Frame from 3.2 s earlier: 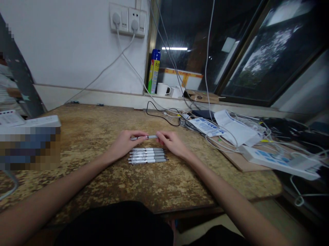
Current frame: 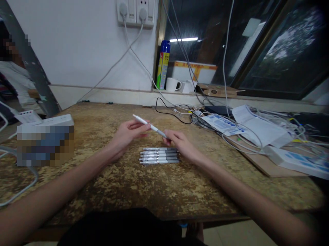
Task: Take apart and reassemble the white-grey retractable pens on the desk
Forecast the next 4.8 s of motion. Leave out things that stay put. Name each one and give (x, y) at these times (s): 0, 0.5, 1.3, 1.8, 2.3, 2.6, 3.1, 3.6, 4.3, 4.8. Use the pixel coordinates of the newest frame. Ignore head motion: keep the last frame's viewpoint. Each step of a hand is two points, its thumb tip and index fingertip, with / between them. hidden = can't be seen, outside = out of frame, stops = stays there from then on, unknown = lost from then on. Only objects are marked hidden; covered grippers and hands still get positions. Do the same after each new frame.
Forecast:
white-grey retractable pen: (151, 126) (158, 123) (181, 124) (180, 120) (195, 126) (195, 129) (192, 130) (192, 131) (193, 130) (196, 128)
left hand: (151, 126)/(151, 124) (156, 130)/(156, 131) (155, 145)/(156, 149) (152, 144)/(154, 147) stops
right hand: (163, 133)/(165, 143) (165, 113)/(162, 120) (188, 106)/(186, 116) (192, 101)/(187, 112) (205, 111)/(205, 117) (204, 113)/(205, 120) (202, 113)/(201, 119) (202, 115)/(204, 118) (205, 115)/(206, 117) (207, 113)/(208, 114)

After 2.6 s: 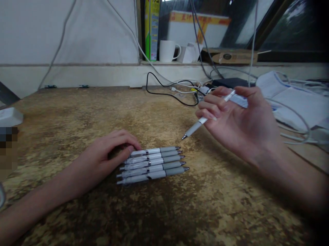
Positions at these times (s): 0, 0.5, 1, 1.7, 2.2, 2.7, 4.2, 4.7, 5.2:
white-grey retractable pen: (208, 115) (203, 118) (202, 119) (205, 118) (210, 113) (213, 113) (212, 114) (215, 111) (215, 114)
left hand: (134, 149)/(140, 153) (132, 148)/(139, 146) (132, 147)/(138, 146) (130, 148)/(138, 148) stops
right hand: (228, 82)/(231, 96) (224, 82)/(223, 94) (224, 86)/(228, 93) (230, 85)/(232, 90) (237, 80)/(238, 83) (240, 79)/(242, 81) (240, 79)/(243, 77) (242, 74)/(235, 82) (239, 77)/(236, 81)

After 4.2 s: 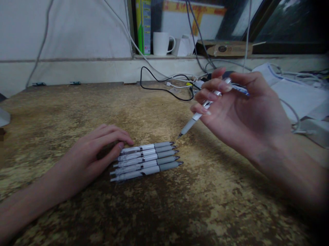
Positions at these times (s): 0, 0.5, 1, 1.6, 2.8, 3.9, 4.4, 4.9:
white-grey retractable pen: (205, 108) (208, 105) (207, 108) (168, 132) (146, 141) (144, 143) (145, 143) (145, 123)
white-grey retractable pen: (148, 171) (148, 171) (148, 171) (148, 171) (148, 171) (148, 171) (147, 172) (147, 139)
row of white-grey pens: (146, 157) (146, 157) (146, 157) (146, 157) (146, 157) (146, 157) (146, 158) (146, 132)
left hand: (125, 146)/(132, 147) (125, 146)/(132, 147) (125, 146)/(132, 147) (128, 148)/(132, 136) (125, 146)/(124, 142) (121, 137)/(126, 134) (127, 180)/(138, 144) (138, 146)/(141, 124)
right hand: (231, 71)/(234, 70) (234, 66)/(227, 75) (231, 69)/(227, 73) (166, 140)/(155, 135) (171, 139)/(165, 141) (168, 118)/(170, 132) (171, 171)/(161, 140) (165, 141)/(159, 122)

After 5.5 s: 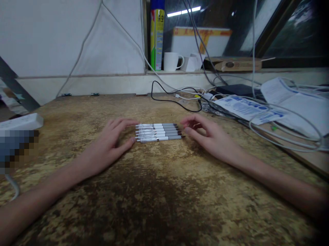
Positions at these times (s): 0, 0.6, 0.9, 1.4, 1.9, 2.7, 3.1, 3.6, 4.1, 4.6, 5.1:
white-grey retractable pen: (160, 139) (160, 139) (160, 139) (160, 139) (160, 139) (160, 139) (161, 141) (154, 146) (154, 150) (155, 153) (157, 153)
left hand: (137, 139)/(142, 127) (133, 146)/(139, 149) (133, 146)/(140, 149) (132, 143)/(140, 144) (133, 145)/(141, 145) (134, 145)/(141, 145) (134, 145)/(141, 145) (140, 153)/(144, 146) (144, 156)/(148, 152) (149, 155)/(149, 159) (152, 152)/(145, 166)
right hand: (184, 130)/(179, 126) (183, 134)/(179, 134) (183, 135)/(178, 136) (183, 137)/(179, 138) (182, 137)/(177, 138) (182, 138)/(177, 139) (179, 142)/(177, 140) (173, 147)/(171, 147) (171, 150)/(166, 152) (174, 150)/(180, 161) (177, 151)/(181, 159)

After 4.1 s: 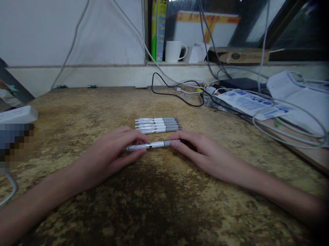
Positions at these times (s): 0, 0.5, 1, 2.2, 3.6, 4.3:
white-grey retractable pen: (154, 145) (155, 148) (157, 148) (157, 148) (157, 147) (142, 134)
left hand: (143, 151)/(148, 147) (148, 150)/(148, 154) (152, 148)/(144, 161) (150, 150)/(147, 158) (150, 148)/(147, 161) (144, 139)/(144, 135)
right hand: (171, 145)/(166, 147) (175, 145)/(180, 156) (178, 146)/(182, 155) (171, 149)/(167, 149) (172, 148)/(167, 146) (183, 128)/(177, 128)

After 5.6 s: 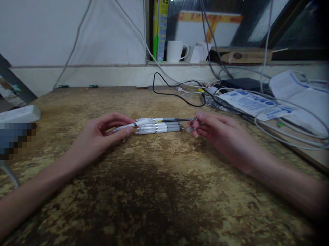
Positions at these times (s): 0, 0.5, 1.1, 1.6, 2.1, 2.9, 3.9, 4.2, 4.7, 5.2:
white-grey retractable pen: (132, 125) (128, 123) (131, 125) (130, 127) (132, 127) (132, 127) (131, 127) (130, 126) (136, 133) (140, 139)
grey pen grip section: (193, 128) (191, 125) (196, 123) (194, 122) (196, 123) (194, 128) (196, 122) (198, 122) (194, 126) (188, 134)
black ink refill with yellow end: (177, 120) (170, 120) (169, 124) (167, 123) (168, 122) (173, 120) (174, 118) (173, 119) (164, 131) (163, 138)
left hand: (136, 131)/(134, 127) (133, 128)/(131, 124) (134, 130)/(132, 126) (134, 132)/(133, 129) (134, 132)/(133, 128) (134, 132)/(133, 128) (134, 132)/(134, 128) (134, 131)/(133, 127) (138, 139)/(138, 133) (143, 146)/(142, 140)
right hand: (195, 114)/(191, 128) (187, 125)/(185, 131) (184, 130)/(186, 129) (184, 128)/(186, 128) (185, 127)/(184, 129) (195, 116)/(187, 130) (193, 118)/(191, 125) (191, 120)/(190, 127) (184, 134)/(181, 132) (178, 140)/(175, 139)

